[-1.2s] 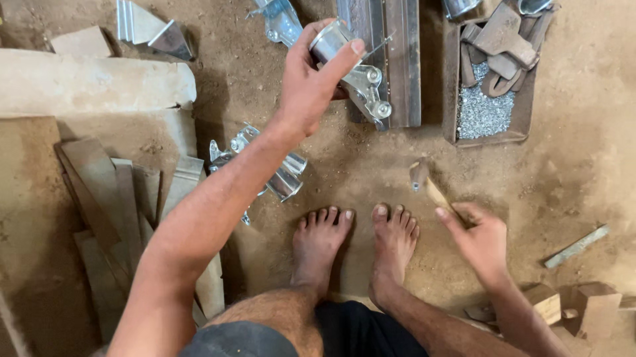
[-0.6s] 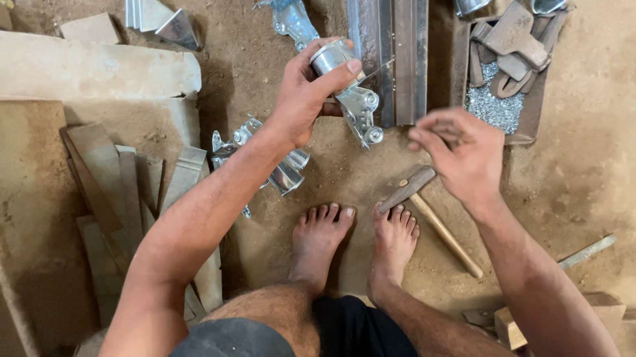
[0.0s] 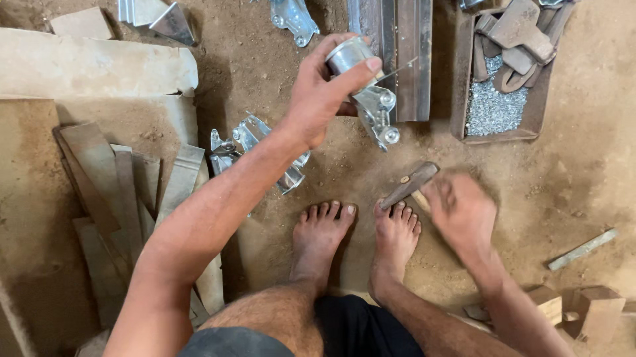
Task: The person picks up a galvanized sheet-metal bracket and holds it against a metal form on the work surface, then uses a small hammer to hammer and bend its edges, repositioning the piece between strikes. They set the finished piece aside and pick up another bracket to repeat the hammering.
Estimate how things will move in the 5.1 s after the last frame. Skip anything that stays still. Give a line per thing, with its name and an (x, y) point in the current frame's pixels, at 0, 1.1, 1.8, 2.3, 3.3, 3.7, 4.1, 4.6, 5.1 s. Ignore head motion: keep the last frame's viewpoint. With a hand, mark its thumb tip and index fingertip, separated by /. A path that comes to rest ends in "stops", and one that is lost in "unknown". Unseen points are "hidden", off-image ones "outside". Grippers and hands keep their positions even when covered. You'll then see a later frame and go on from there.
small wooden-handled hammer: (423, 203) (456, 167) (459, 171) (568, 238) (426, 228) stops
galvanized bracket with tube socket: (367, 93) (376, 95) (373, 94) (368, 96) (300, 14) outside outside outside hidden
galvanized bracket with tube socket: (276, 164) (276, 164) (276, 164) (276, 164) (276, 164) (259, 147) (298, 138) (374, 72) (396, 71)
handful of small silver rivets: hidden hidden hidden hidden hidden hidden hidden (537, 114) (502, 134)
left hand: (372, 68)/(365, 44) (390, 68)/(377, 39) (393, 61)/(378, 32) (392, 59)/(375, 30) outside (297, 191)/(310, 177) (295, 146)/(284, 112) (355, 101)/(361, 41) (360, 100)/(383, 43)
right hand: (428, 185)/(439, 180) (456, 203)/(471, 211) (455, 203)/(458, 209) (485, 227)/(491, 203) (485, 126)/(506, 114) (471, 123)/(487, 108) (464, 119)/(470, 98) (554, 104)/(544, 105) (512, 133)/(503, 113)

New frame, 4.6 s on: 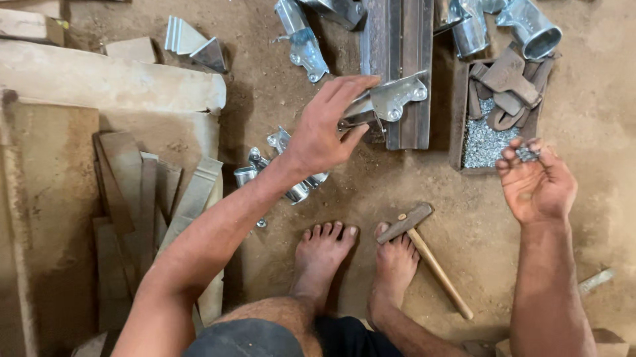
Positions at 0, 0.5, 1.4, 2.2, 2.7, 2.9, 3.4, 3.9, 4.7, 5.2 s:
small wooden-handled hammer: (425, 253) (425, 253) (425, 253) (428, 250) (469, 208) (479, 228) (486, 247) (440, 228) (428, 247) (428, 247)
galvanized bracket with tube socket: (383, 101) (396, 103) (387, 101) (394, 115) (401, 116) (401, 117) (400, 117) (402, 115) (393, 114) (395, 116)
handful of small silver rivets: (527, 153) (496, 169) (436, 147) hidden hidden hidden hidden hidden (471, 188) (451, 143)
left hand: (364, 129)/(372, 80) (368, 129)/(390, 82) (368, 127)/(377, 77) (375, 136)/(396, 93) (373, 128)/(405, 103) (366, 131)/(402, 103) (372, 128)/(399, 99) (362, 134)/(399, 99) (374, 141)/(386, 95) (372, 141)/(384, 94)
right hand: (542, 145)/(533, 145) (506, 169)/(497, 150) (406, 148)/(409, 141) (433, 272)/(441, 284) (464, 226)/(470, 222) (466, 237)/(477, 228) (446, 250)/(463, 241) (435, 235)/(453, 241) (454, 187)/(455, 176) (422, 145)/(432, 124)

